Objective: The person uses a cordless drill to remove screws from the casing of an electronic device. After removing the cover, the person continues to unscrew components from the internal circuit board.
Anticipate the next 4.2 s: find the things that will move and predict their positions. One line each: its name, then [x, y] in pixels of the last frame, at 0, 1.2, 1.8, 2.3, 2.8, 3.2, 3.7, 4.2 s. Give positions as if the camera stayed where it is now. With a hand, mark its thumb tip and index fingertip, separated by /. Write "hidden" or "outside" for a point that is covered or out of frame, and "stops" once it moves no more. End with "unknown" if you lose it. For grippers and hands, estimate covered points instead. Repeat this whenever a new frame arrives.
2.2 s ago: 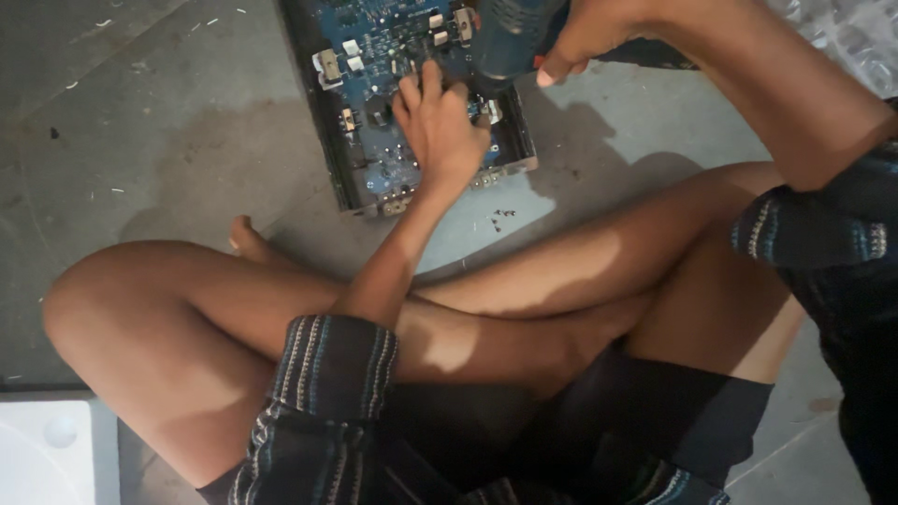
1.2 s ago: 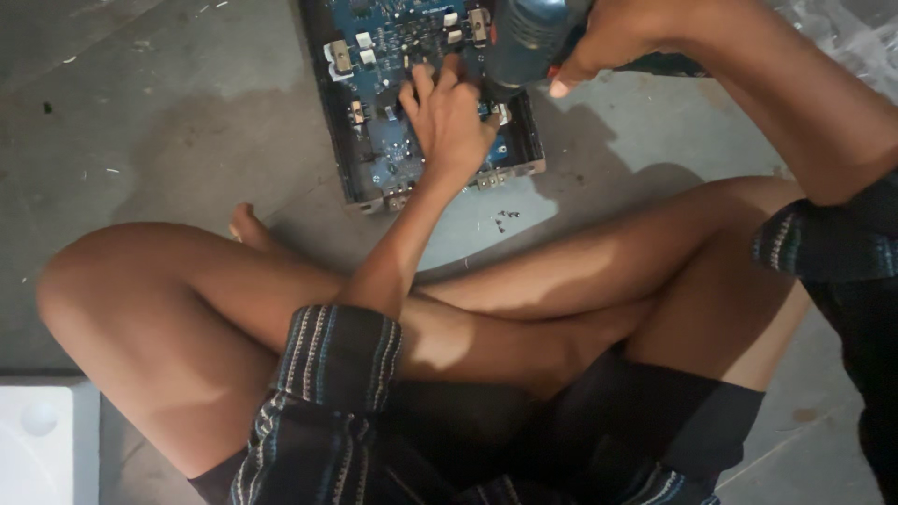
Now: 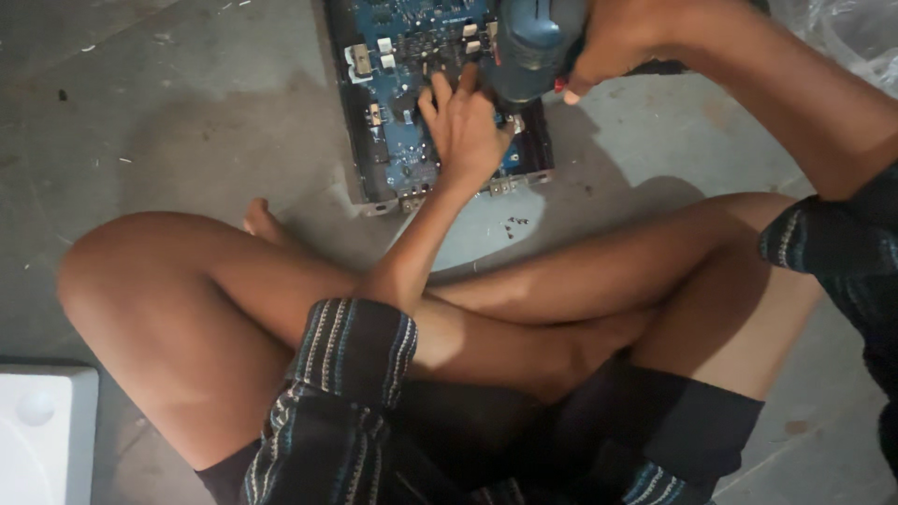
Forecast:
blue cordless drill: [542, 39] [547, 50] [555, 49] [613, 10] [615, 22] [613, 27] stops
right hand: [570, 97]/[581, 60] [578, 100]/[597, 51] [581, 100]/[580, 68] [590, 86]/[573, 5] [592, 95]/[581, 26] [597, 97]/[592, 31] [595, 96]/[590, 36] [594, 97]/[581, 29]

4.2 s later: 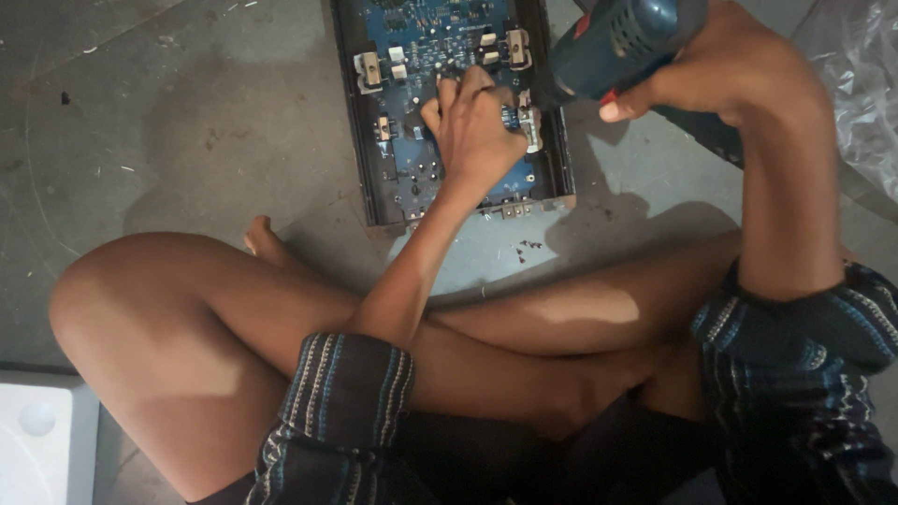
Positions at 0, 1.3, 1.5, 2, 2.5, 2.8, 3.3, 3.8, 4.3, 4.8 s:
blue cordless drill: [631, 48] [570, 39] [576, 28] [574, 35] [581, 42] [578, 45] [575, 45] stops
left hand: [514, 134]/[515, 103] [514, 137]/[501, 117] [515, 135]/[503, 117] [506, 124]/[500, 95] [510, 125]/[506, 97] [511, 122]/[505, 98] [509, 123]/[502, 102] [509, 122]/[504, 95] [506, 121]/[503, 91] [508, 120]/[503, 88]
right hand: [608, 116]/[598, 43] [590, 88]/[583, 34] [592, 93]/[599, 69] [574, 102]/[566, 76] [583, 107]/[599, 99] [591, 103]/[622, 100] [589, 100]/[590, 77] [593, 101]/[595, 61] [586, 102]/[591, 64] [586, 105]/[588, 54]

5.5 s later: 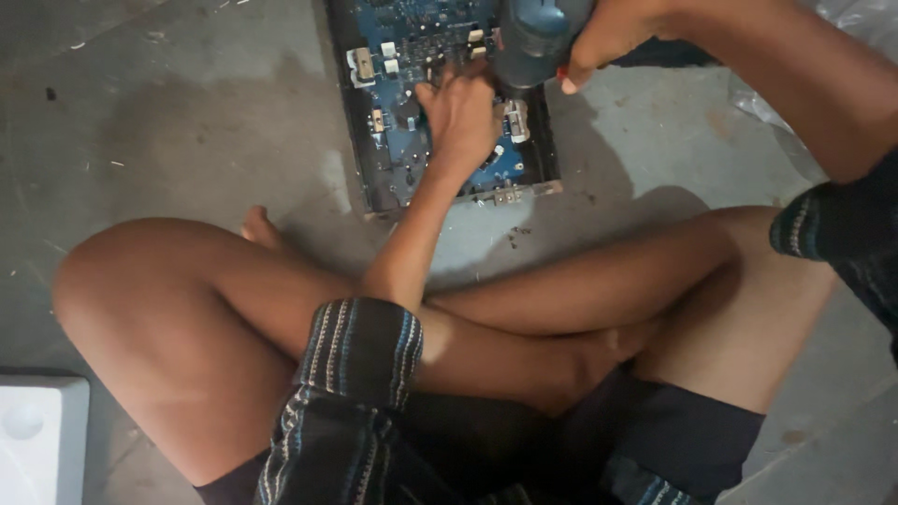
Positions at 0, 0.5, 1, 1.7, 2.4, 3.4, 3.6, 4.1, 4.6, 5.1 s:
blue cordless drill: [544, 36] [552, 32] [564, 35] [561, 35] [554, 36] [548, 40] stops
right hand: [570, 90]/[567, 51] [560, 78]/[554, 42] [579, 89]/[599, 83] [575, 90]/[600, 84] [582, 91]/[582, 70] [580, 90]/[577, 71] [581, 87]/[571, 61] [585, 90]/[589, 71] [586, 92]/[603, 82] [583, 99]/[598, 76]

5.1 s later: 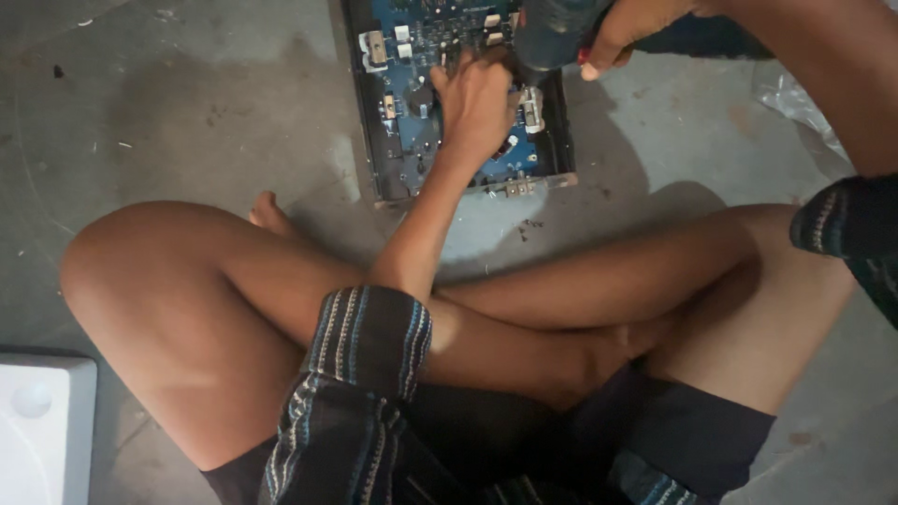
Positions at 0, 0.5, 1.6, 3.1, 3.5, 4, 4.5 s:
blue cordless drill: [565, 31] [579, 31] [717, 51] [720, 50] [723, 39] [677, 22] [670, 22]
left hand: [513, 99]/[514, 74] [509, 102]/[508, 78] [593, 117]/[503, 88] [541, 43]/[529, 44] [661, 44]/outside [632, 16]/outside [627, 15]/outside
right hand: [599, 91]/[616, 67] [602, 83]/[611, 38] [662, 88]/[695, 8] [665, 93]/[672, 22] [659, 99]/[682, 23] [626, 72]/[635, 24] [626, 70]/[642, 19]

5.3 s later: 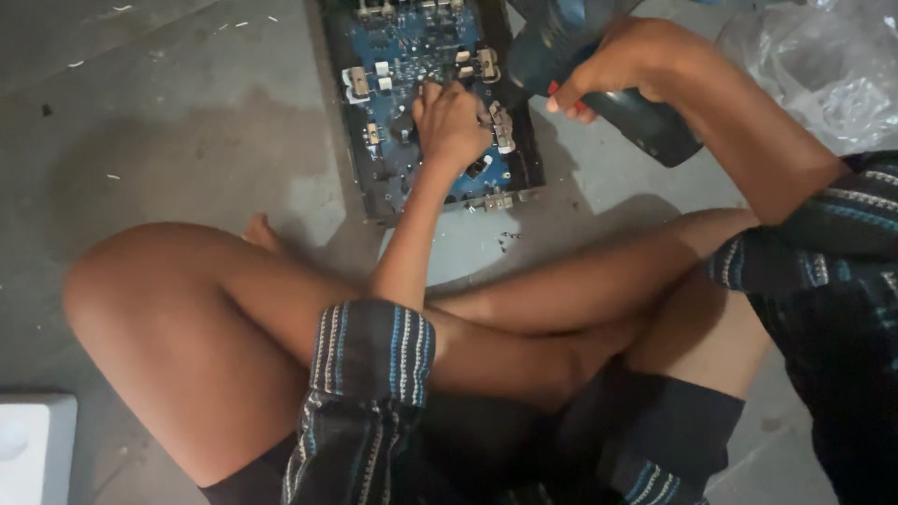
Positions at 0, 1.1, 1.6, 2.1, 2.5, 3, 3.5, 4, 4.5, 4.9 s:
blue cordless drill: [572, 50] [565, 58] [565, 57] [555, 67] stops
left hand: [480, 129]/[482, 123] [483, 130]/[482, 107] [482, 129]/[481, 109] [485, 126]/[484, 106] [483, 126]/[481, 111] [480, 126]/[476, 107] stops
right hand: [560, 109]/[570, 104] [556, 112]/[567, 106] [559, 115]/[583, 90] [555, 121]/[556, 89] [559, 125]/[569, 111] [558, 114]/[580, 107] [556, 117]/[563, 110] [558, 120]/[574, 117] [562, 120]/[572, 105] [566, 120]/[572, 106]

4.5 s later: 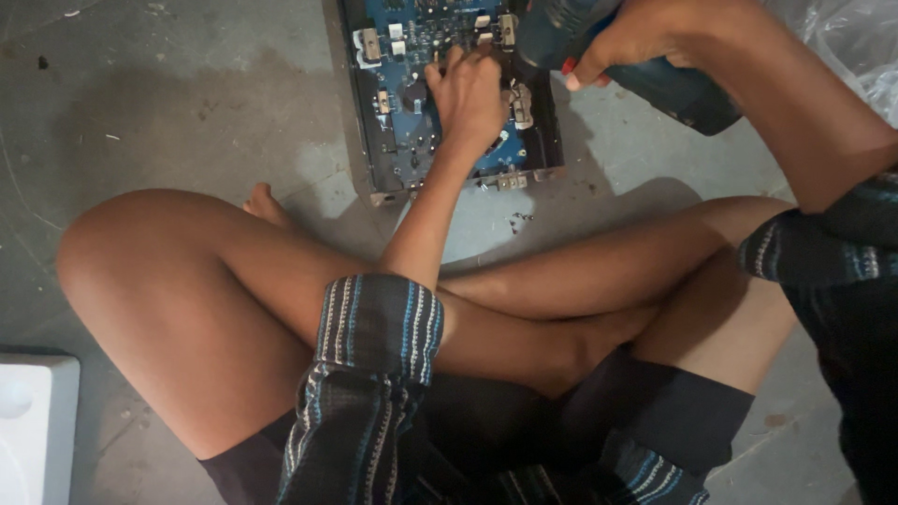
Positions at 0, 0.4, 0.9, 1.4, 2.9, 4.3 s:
blue cordless drill: [581, 32] [582, 35] [577, 36] [578, 37] [680, 41] [696, 25]
left hand: [496, 97]/[493, 72] [500, 95]/[494, 72] [499, 97]/[494, 72] [493, 96]/[495, 72] [511, 91]/[493, 91] [506, 50]/[486, 60]
right hand: [580, 91]/[591, 76] [584, 92]/[591, 77] [585, 96]/[597, 86] [587, 96]/[596, 78] [637, 90]/[653, 14] [643, 72]/outside

